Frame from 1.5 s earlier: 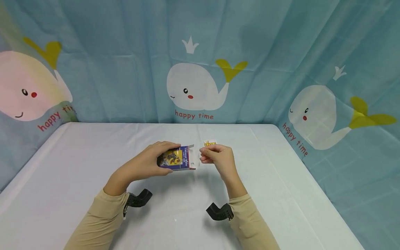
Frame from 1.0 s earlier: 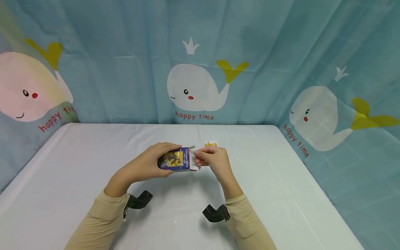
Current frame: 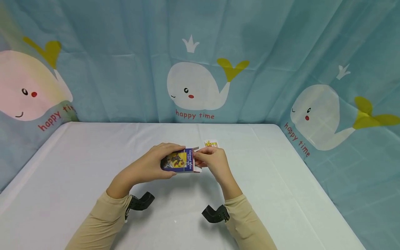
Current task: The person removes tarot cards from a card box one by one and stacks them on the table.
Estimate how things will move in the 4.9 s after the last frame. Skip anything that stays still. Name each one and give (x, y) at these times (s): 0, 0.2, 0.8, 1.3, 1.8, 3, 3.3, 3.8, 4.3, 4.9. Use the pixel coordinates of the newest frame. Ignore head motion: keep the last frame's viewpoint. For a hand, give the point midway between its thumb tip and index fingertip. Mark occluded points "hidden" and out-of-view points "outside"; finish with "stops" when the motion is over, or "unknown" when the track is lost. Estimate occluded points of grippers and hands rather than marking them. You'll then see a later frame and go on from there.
tarot card with red and green figure: hidden hidden (197, 162) (199, 161) (202, 163) (206, 166) (208, 166) (209, 166) (207, 167) (211, 152)
right hand: (189, 155) (190, 155) (192, 156) (199, 154) (205, 155) (214, 159) (216, 160) (220, 161) (217, 166) (223, 157)

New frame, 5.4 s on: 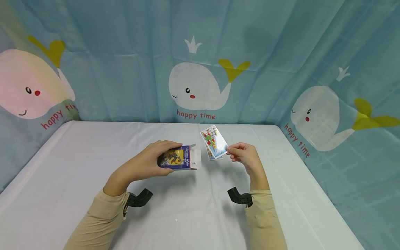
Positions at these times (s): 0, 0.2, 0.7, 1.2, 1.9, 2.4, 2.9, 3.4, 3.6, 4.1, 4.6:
tarot card with red and green figure: (214, 142) (215, 143) (214, 145) (214, 147) (213, 148) (213, 150) (213, 151) (213, 147) stops
right hand: (223, 150) (222, 151) (219, 154) (218, 155) (217, 157) (219, 157) (219, 158) (218, 156) (218, 154) (210, 144) (201, 146)

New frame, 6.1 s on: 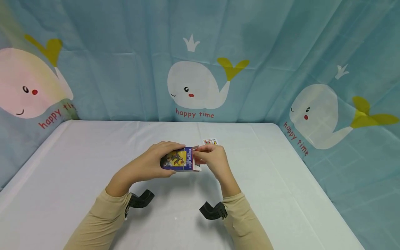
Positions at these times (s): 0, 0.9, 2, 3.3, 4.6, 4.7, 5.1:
tarot card with red heart: hidden (199, 160) (203, 164) (216, 142) (213, 147) stops
right hand: (190, 153) (198, 152) (210, 158) (224, 148) (216, 155) stops

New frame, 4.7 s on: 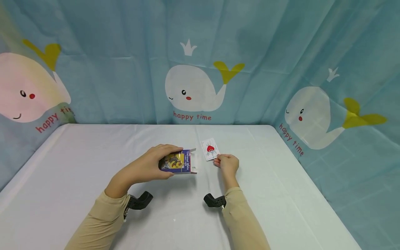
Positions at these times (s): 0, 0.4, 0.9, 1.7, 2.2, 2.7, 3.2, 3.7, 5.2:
right hand: (215, 156) (215, 157) (216, 158) (216, 159) (216, 151) (210, 149) (209, 152) (211, 152) (207, 154)

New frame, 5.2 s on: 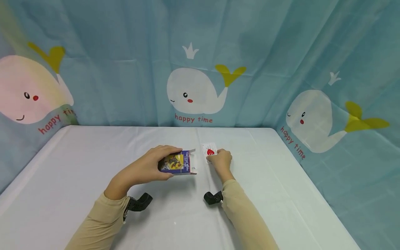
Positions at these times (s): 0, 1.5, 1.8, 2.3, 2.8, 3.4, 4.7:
right hand: (208, 156) (207, 155) (210, 148) (211, 147) (205, 149) (193, 155) (192, 160)

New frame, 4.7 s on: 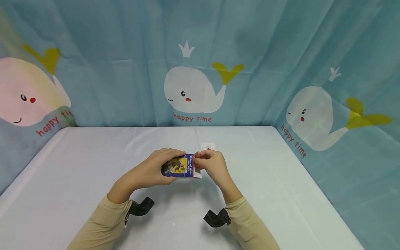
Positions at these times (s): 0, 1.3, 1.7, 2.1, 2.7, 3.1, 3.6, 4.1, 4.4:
purple tarot card box: (178, 166) (175, 165) (177, 168) (176, 168) (176, 166) (173, 164) (169, 159) stops
deep blue tarot card: hidden (202, 167) (204, 170) (204, 170) (205, 170) (206, 171) (206, 164) (211, 143) (210, 145)
left hand: (176, 168) (173, 167) (175, 169) (175, 168) (173, 167) (171, 165) (166, 160) stops
right hand: (190, 161) (207, 159) (207, 163) (210, 163) (215, 166) (217, 170) (219, 165) (220, 153) (217, 154)

